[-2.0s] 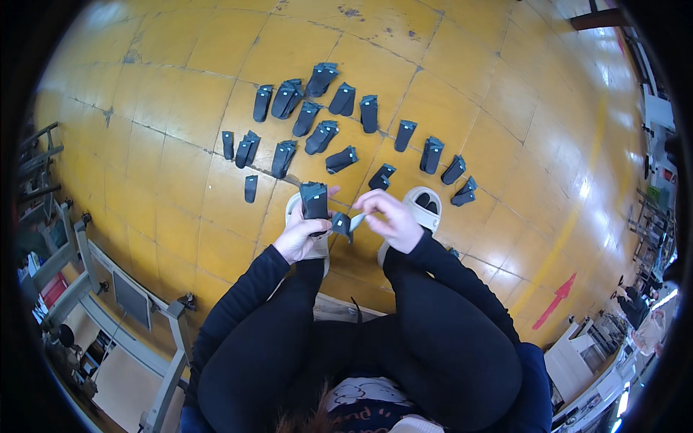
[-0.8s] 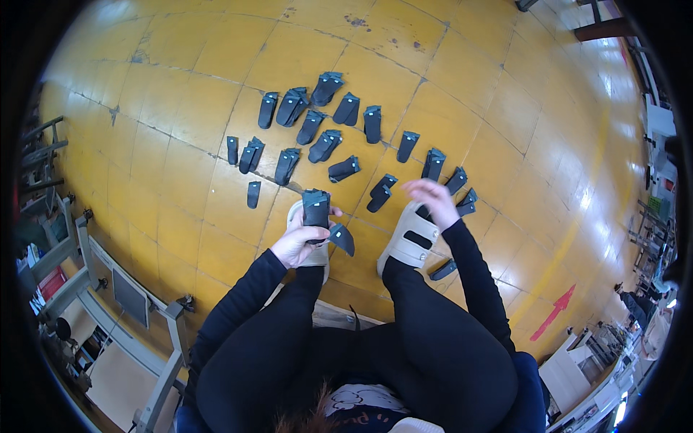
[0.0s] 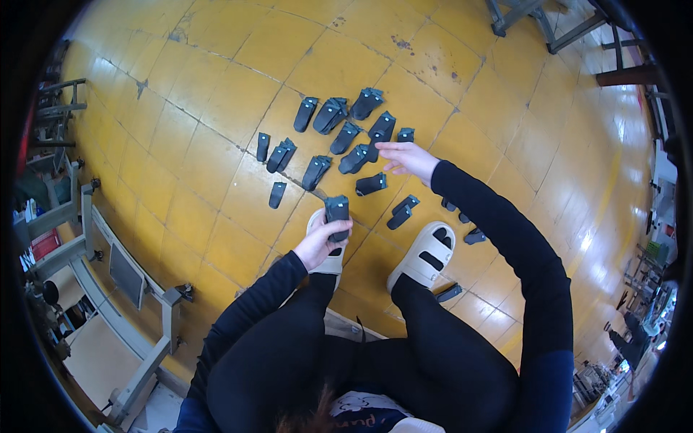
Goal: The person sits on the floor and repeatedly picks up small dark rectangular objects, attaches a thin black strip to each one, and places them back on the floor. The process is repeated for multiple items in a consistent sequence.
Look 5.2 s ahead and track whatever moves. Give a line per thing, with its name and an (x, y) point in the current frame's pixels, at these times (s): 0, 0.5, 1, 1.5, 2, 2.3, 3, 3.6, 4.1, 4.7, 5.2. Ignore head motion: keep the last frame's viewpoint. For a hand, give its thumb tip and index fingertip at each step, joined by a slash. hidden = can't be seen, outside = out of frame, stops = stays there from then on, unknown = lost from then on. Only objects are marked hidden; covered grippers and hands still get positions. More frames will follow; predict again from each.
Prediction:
stack of dark fabric pieces: (338, 216) (353, 235) (350, 236) (350, 218) (352, 222) (345, 217) (343, 226) (336, 224) (342, 218) (348, 228) (349, 226)
dark fabric piece with sticker: (374, 149) (356, 155) (352, 161) (355, 158) (355, 158) (355, 158) (355, 158) (355, 158) (355, 158) hidden hidden
dark fabric piece with sticker: hidden hidden hidden (348, 220) (353, 228) (346, 235) (352, 272) (369, 180) (365, 161) stops
left hand: (348, 224)/(344, 212) (364, 246)/(356, 226) (361, 246)/(356, 227) (350, 226)/(359, 202) (362, 234)/(362, 204) (346, 221)/(349, 201) (350, 227)/(350, 212) (346, 222)/(343, 213) (340, 216)/(348, 207) (350, 229)/(354, 214) (353, 231)/(357, 209)
right hand: (380, 152)/(375, 148) (357, 162)/(353, 155) (362, 156)/(358, 152) (387, 214)/(381, 206) (371, 227)/(375, 219) (366, 241)/(366, 235) (365, 264)/(366, 258) (381, 173)/(378, 170) (380, 192)/(377, 184) (363, 221)/(363, 213) (365, 217)/(362, 215)

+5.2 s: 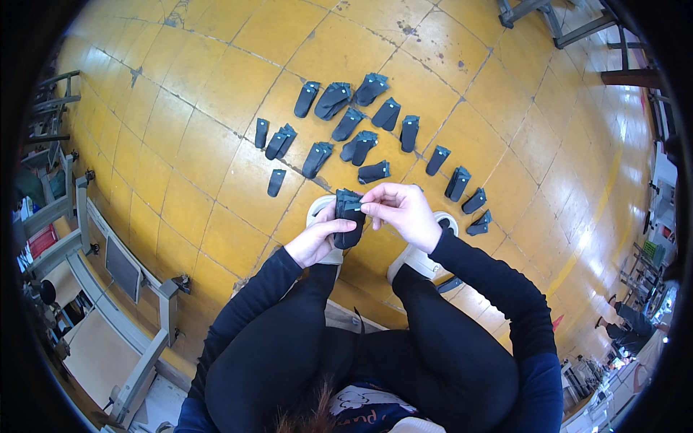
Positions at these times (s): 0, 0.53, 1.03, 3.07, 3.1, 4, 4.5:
stack of dark fabric pieces: (348, 218) (350, 217) (351, 217) (352, 239) (354, 239) (352, 235) (348, 236)
dark fabric piece with sticker: (349, 221) (351, 220) (351, 219) (424, 235) (433, 239) (441, 258) (434, 257)
left hand: (352, 223)/(356, 199) (354, 221)/(360, 200) (353, 221)/(359, 200) (353, 248)/(357, 235) (354, 248)/(359, 234) (355, 243)/(362, 229) (348, 242)/(357, 228)
right hand: (365, 209)/(362, 206) (369, 202)/(364, 200) (369, 202)/(365, 200) (430, 231)/(428, 231) (439, 235)/(438, 234) (453, 252)/(453, 251) (449, 257)/(447, 258)

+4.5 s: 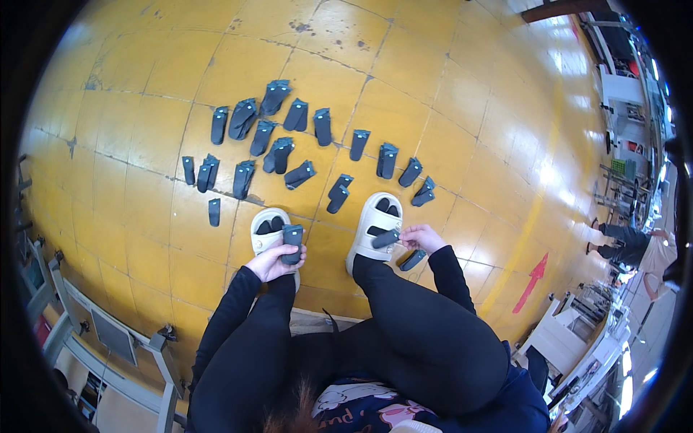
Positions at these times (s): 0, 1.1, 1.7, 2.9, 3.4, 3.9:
dark fabric piece with sticker: (386, 238) (400, 242) (382, 239) (317, 240) stops
left hand: (293, 249)/(300, 233) (293, 249)/(299, 233) (295, 251)/(301, 234) (283, 240)/(298, 231) (285, 240)/(299, 229) (288, 244)/(299, 233)
right hand: (400, 234)/(400, 236) (404, 233)/(401, 232) (398, 232)/(396, 232) (331, 238)/(329, 231) (329, 238)/(333, 233) (332, 231)/(335, 232)

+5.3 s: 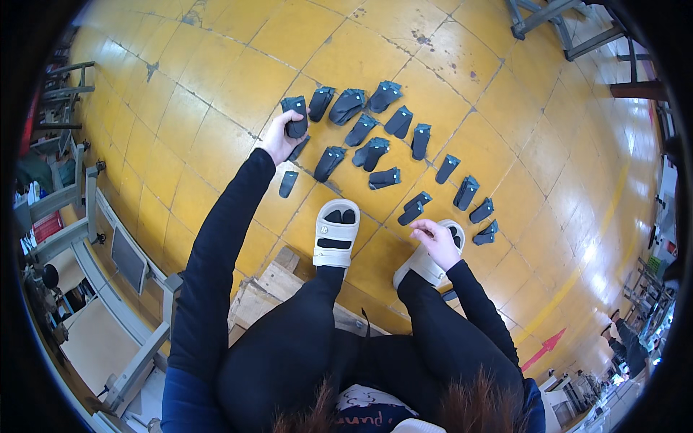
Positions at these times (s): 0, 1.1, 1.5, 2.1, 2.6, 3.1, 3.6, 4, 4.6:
stack of dark fabric pieces: (295, 117) (376, 225) (375, 212) (347, 190) (363, 205) (349, 192) (332, 190) (333, 207) (358, 227)
dark fabric piece with sticker: hidden (381, 229) (381, 230) (378, 210) (381, 237) (404, 234) (390, 201) (347, 110) (345, 105)
dark fabric piece with sticker: hidden hidden hidden (363, 216) (371, 246) (371, 218) (356, 206) (354, 223) (373, 257)
left hand: (299, 116)/(307, 107) (384, 233)/(386, 215) (377, 216)/(385, 200) (357, 196)/(365, 174) (376, 220)/(379, 189) (360, 200)/(361, 171) (344, 193)/(343, 169) (344, 210)/(345, 190) (371, 237)/(371, 215)
right hand: (417, 233)/(413, 227) (399, 227)/(401, 218) (404, 226)/(405, 220) (403, 206)/(406, 202) (399, 221)/(401, 217) (425, 223)/(426, 217) (409, 182)/(406, 179) (358, 108)/(356, 105) (389, 248)/(383, 243)

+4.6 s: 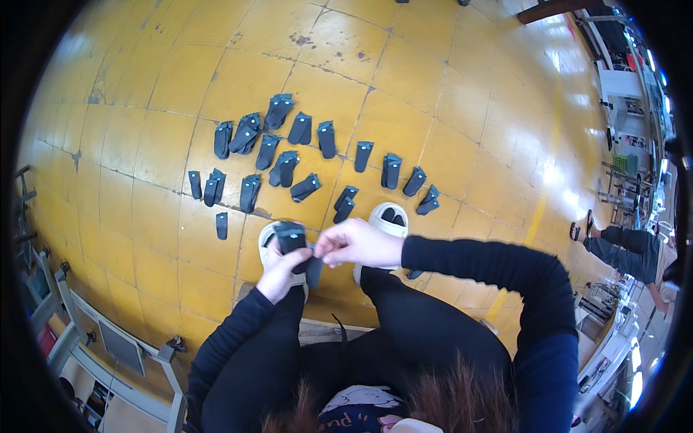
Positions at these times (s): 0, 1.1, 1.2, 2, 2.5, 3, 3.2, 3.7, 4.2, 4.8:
stack of dark fabric pieces: (292, 245) (313, 256) (313, 257) (297, 245) (301, 254) (283, 219) (273, 197) (281, 214) (312, 236) (300, 228)
dark fabric piece with sticker: (314, 268) (436, 200) (434, 203) (362, 240) (339, 226) (298, 187) (282, 170) stops
dark fabric piece with sticker: hidden hidden hidden hidden hidden hidden hidden (282, 216) (316, 240) (322, 245)
left hand: (308, 250)/(301, 228) (326, 260)/(322, 243) (326, 261)/(323, 247) (309, 253)/(299, 236) (313, 262)/(315, 239) (295, 218)/(299, 209) (283, 193)/(284, 195) (281, 209)/(289, 198) (323, 247)/(322, 213) (292, 231)/(304, 203)
right hand: (324, 255)/(318, 252) (441, 203)/(439, 197) (438, 206)/(436, 201) (367, 229)/(365, 227) (354, 221)/(351, 215) (353, 213)/(348, 207) (355, 220)/(348, 216) (348, 225)/(341, 222) (331, 236)/(326, 221) (339, 254)/(342, 247)

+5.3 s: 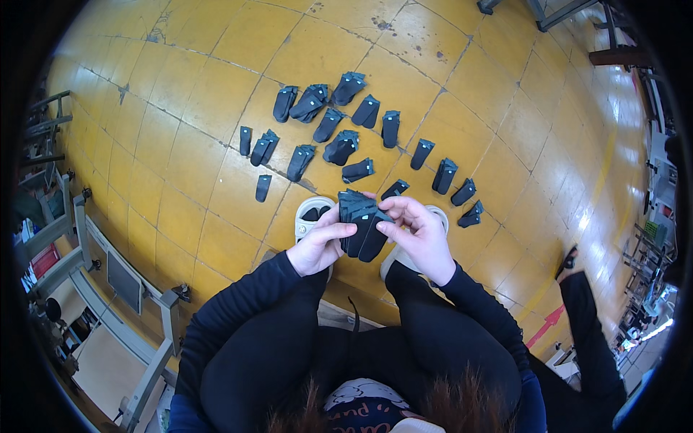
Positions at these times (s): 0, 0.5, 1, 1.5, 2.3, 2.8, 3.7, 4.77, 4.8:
stack of dark fabric pieces: (357, 222) (360, 222) (361, 220) (343, 204) (356, 216) (357, 216) (349, 217) (342, 223) (342, 223)
dark fabric piece with sticker: (374, 238) (384, 239) (387, 238) (390, 251) (410, 254) (422, 251) (412, 252) (406, 231) (406, 231)
dark fabric piece with sticker: (360, 234) (364, 232) (367, 230) (361, 246) (384, 252) (397, 241) (383, 248) (375, 238) (375, 238)
left hand: (354, 225)/(369, 195) (362, 231)/(370, 210) (364, 228)/(370, 208) (335, 201)/(358, 187) (345, 210)/(372, 200) (353, 214)/(368, 199) (361, 217)/(365, 206) (364, 248)/(362, 219) (363, 247)/(362, 219)
right hand: (382, 227)/(382, 209) (380, 226)/(383, 217) (382, 221)/(387, 217) (379, 253)/(383, 246) (407, 263)/(409, 250) (423, 249)/(424, 239) (400, 255)/(402, 248) (394, 226)/(400, 217) (394, 225)/(399, 214)

